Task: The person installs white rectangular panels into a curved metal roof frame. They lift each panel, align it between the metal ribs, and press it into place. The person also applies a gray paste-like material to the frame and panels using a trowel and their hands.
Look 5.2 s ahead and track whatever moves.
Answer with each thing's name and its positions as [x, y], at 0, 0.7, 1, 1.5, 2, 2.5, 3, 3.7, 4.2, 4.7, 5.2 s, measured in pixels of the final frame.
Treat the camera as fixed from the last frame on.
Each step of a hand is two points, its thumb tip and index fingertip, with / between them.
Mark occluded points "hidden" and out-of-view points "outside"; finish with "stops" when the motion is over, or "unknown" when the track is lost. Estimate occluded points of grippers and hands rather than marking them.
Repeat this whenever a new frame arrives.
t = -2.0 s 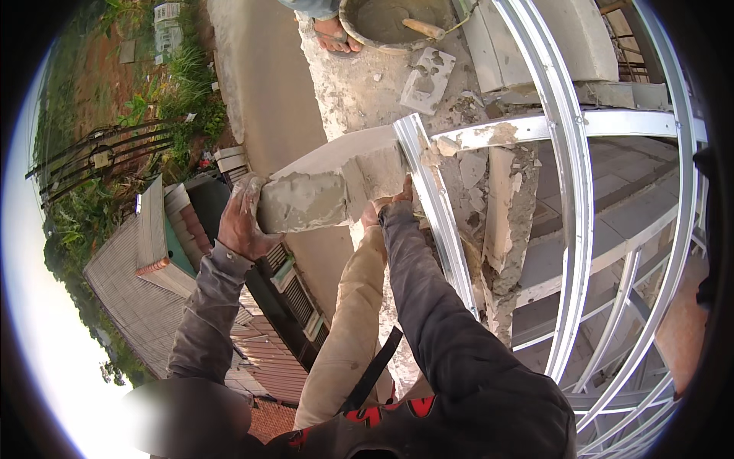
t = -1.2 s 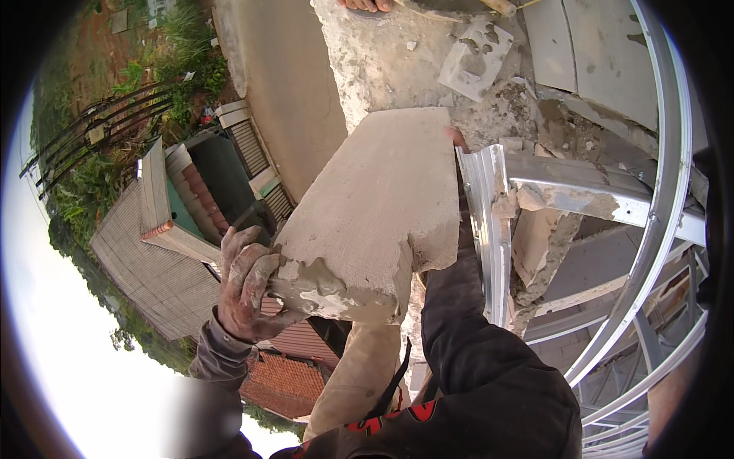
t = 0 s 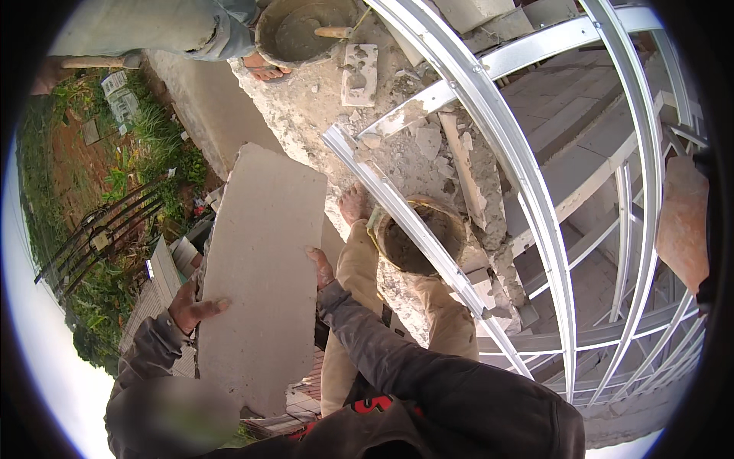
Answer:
large white notched concrete block: [262, 275] [373, 345] [416, 340] [454, 345] [475, 345] [470, 329] [478, 324] [511, 256] [516, 277] stops
left hand: [224, 308]/[223, 271] [303, 400]/[306, 313] [385, 324]/[374, 271] [455, 321]/[447, 281] [448, 383]/[430, 373] [469, 337]/[431, 334] [485, 326]/[436, 331] [470, 221]/[460, 209] [464, 138]/[466, 124] [467, 117]/[467, 105] [451, 103]/[442, 99]
right hand: [308, 249]/[290, 246] [418, 365]/[397, 328] [461, 378]/[450, 348] [477, 378]/[469, 363] [490, 368]/[475, 356] [498, 362]/[476, 351] [473, 351]/[492, 332] [505, 318]/[546, 291] [509, 346]/[544, 315] stops

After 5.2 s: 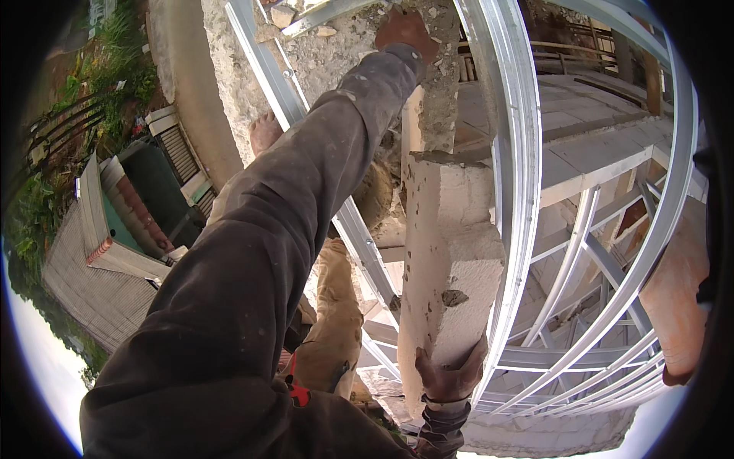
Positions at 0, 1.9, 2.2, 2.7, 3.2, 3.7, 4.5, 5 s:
large white notched concrete block: [450, 264] [456, 119] [457, 76] [449, 65] [457, 119] [467, 120] [461, 164] [464, 169]
left hand: [425, 35]/[415, 29] [424, 55]/[433, 79] [408, 61]/[420, 65] [394, 56]/[412, 60] [432, 44]/[435, 52] [448, 61]/[433, 64] [433, 66]/[439, 71] [447, 76]/[441, 91]
right hand: [422, 353]/[483, 329] [451, 187]/[494, 180] [448, 177]/[484, 157] [460, 155]/[500, 135] [435, 203]/[496, 200] [441, 238]/[488, 232] [426, 262]/[484, 245] [438, 265]/[486, 247]

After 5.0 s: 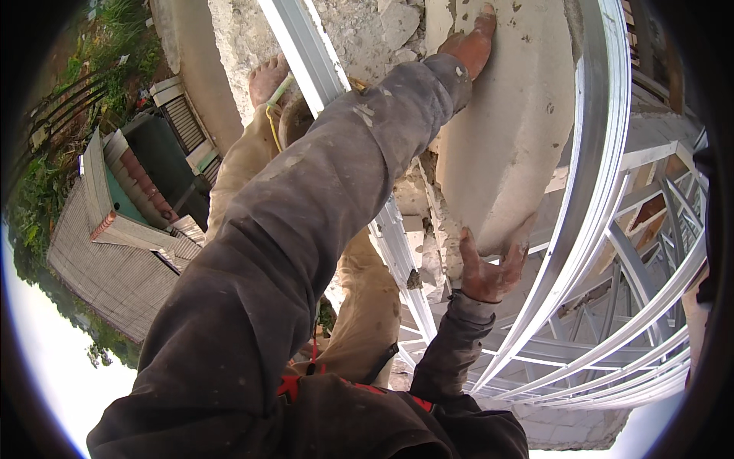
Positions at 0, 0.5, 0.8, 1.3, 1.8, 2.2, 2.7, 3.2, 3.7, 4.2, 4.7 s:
large white notched concrete block: [507, 120] [512, 116] [509, 122] [508, 95] [514, 87] [508, 92] [535, 57] [539, 73] [518, 62] [509, 68] [499, 76]
left hand: [487, 10]/[475, 35] [500, 41]/[485, 31] [486, 39]/[480, 22] [501, 33]/[487, 17] [554, 53]/[498, 4] [508, 53]/[511, 23] [535, 16]/outside outside outside outside outside/[482, 1]
right hand: [469, 237]/[529, 219] [478, 235]/[538, 218] [474, 234]/[536, 224] [466, 230]/[525, 215] [475, 229]/[537, 212] [467, 222]/[527, 213] [452, 214]/[504, 208] [430, 210]/[483, 200] [565, 287]/[612, 255] [432, 295]/[457, 293] [463, 236]/[453, 233]

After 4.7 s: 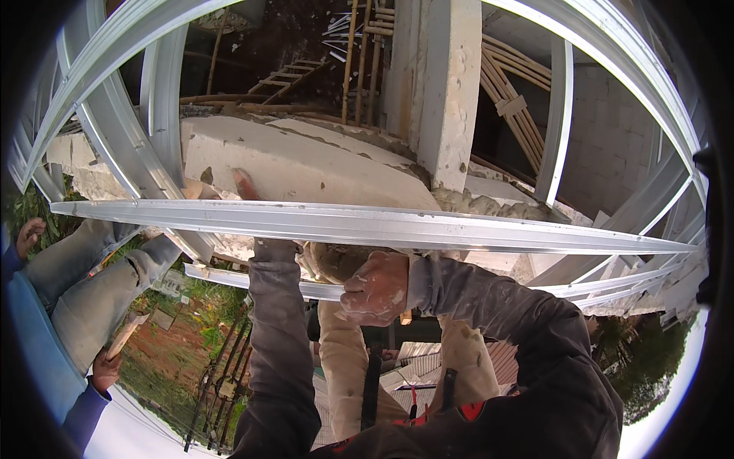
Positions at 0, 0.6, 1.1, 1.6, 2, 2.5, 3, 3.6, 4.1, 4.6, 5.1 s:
large white notched concrete block: [307, 172] [302, 168] [356, 185] [324, 176] [310, 173] [298, 183] [335, 189] stops
left hand: [239, 171]/[259, 157] [240, 170]/[262, 154] [343, 182]/[318, 144] [363, 177]/[337, 169] [365, 187]/[352, 182] [349, 211]/[328, 200] [302, 252]/[273, 263] [308, 265]/[288, 282] [309, 277]/[294, 268] [302, 278]/[287, 268] [302, 269]/[285, 273]
right hand: [350, 295]/[350, 296] [356, 293]/[365, 282] [423, 249]/[440, 198] [421, 232]/[441, 181] [378, 206]/[389, 163] [371, 206]/[378, 167] [480, 285]/[499, 247] [519, 218]/[522, 206] [572, 213]/[566, 197] [578, 217]/[581, 214] [587, 209]/[582, 216]

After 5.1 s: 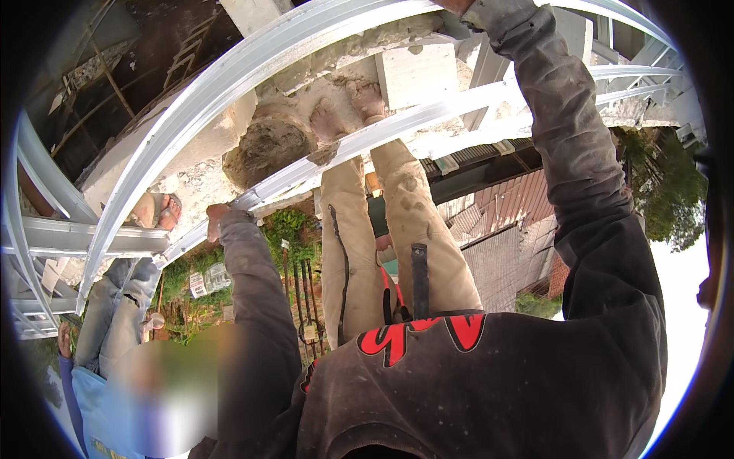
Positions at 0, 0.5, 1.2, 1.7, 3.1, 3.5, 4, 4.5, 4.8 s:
left hand: [235, 204]/[227, 216] [146, 205]/[118, 206] [132, 158]/[130, 159] [129, 166]/[124, 162] [370, 29]/outside [353, 24]/outside [331, 25]/outside [322, 28]/outside [303, 27]/outside
right hand: outside outside outside outside outside [522, 15]/[524, 3] [531, 138]/[524, 135] [513, 119]/[505, 119] [491, 85]/[496, 85]

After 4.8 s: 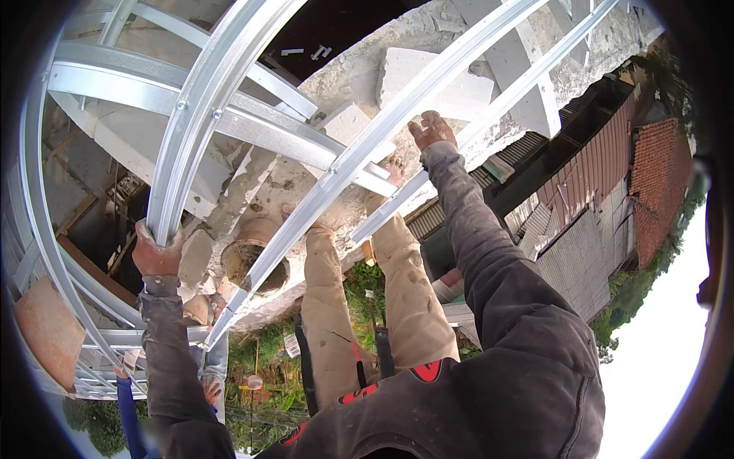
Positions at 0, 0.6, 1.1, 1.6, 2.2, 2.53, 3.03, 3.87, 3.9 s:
smaller white angle-cut concrete block: [434, 84] [434, 84] [426, 83] [428, 81] [432, 79] [433, 102] [466, 144] [432, 260] [400, 279]
left hand: [176, 228]/[150, 218] [150, 256]/[120, 250] [151, 258]/[129, 251] [171, 239]/[140, 224] [170, 240]/[138, 225] [160, 251]/[132, 237] [163, 244]/[138, 235] [195, 217]/[165, 203] [196, 216]/[165, 201]
right hand: [410, 124]/[423, 117] [455, 128]/[447, 135] [450, 102]/[442, 100] [455, 100]/[449, 101] [463, 107]/[458, 107] [462, 124]/[458, 124] [475, 152]/[477, 159] [490, 292]/[538, 248] [481, 301]/[525, 257]

